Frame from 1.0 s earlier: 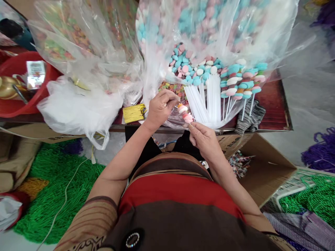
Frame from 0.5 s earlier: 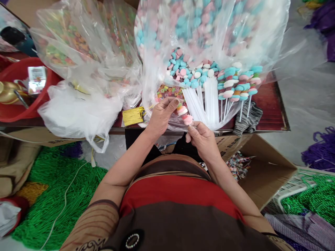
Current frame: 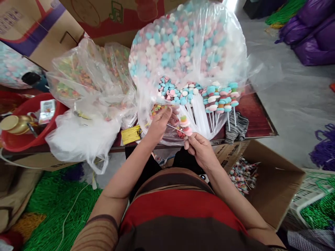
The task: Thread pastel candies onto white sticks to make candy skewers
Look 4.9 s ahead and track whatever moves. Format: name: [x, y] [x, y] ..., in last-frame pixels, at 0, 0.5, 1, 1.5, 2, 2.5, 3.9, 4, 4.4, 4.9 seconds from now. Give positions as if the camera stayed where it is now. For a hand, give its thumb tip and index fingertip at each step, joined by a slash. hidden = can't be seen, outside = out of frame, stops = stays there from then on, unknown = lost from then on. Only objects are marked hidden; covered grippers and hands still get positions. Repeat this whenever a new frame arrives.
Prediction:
candy skewer on a white stick: [186, 127] [192, 126] [199, 110] [183, 115] [185, 114] [181, 132] [172, 133] [171, 132] [170, 135] [223, 98]
pink marshmallow candy: hidden hidden [173, 105] [179, 126] [180, 124] [171, 119] [168, 121] [165, 121] [167, 124] hidden
pink marshmallow candy: hidden hidden [168, 100] [174, 120] hidden hidden hidden hidden hidden hidden
left hand: [172, 106]/[178, 110] [171, 96]/[170, 96] [174, 99]/[172, 99] [178, 120]/[179, 120] [184, 127]/[182, 125] [173, 116]/[173, 117] [163, 116]/[168, 118] [162, 113]/[165, 119] [167, 115]/[168, 122] [164, 117]/[163, 111]
right hand: [188, 135]/[186, 141] [193, 135]/[191, 142] [190, 121]/[191, 122] [177, 125]/[179, 124] [179, 124]/[182, 125] [186, 139]/[183, 146] [175, 141]/[175, 148] [176, 140]/[175, 145] [174, 140]/[173, 147] [221, 107]/[214, 111]

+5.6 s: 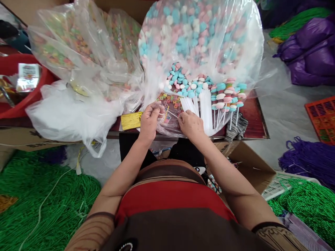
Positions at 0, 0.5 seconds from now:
left hand: [159, 106]/[160, 104] [171, 109]/[172, 107]

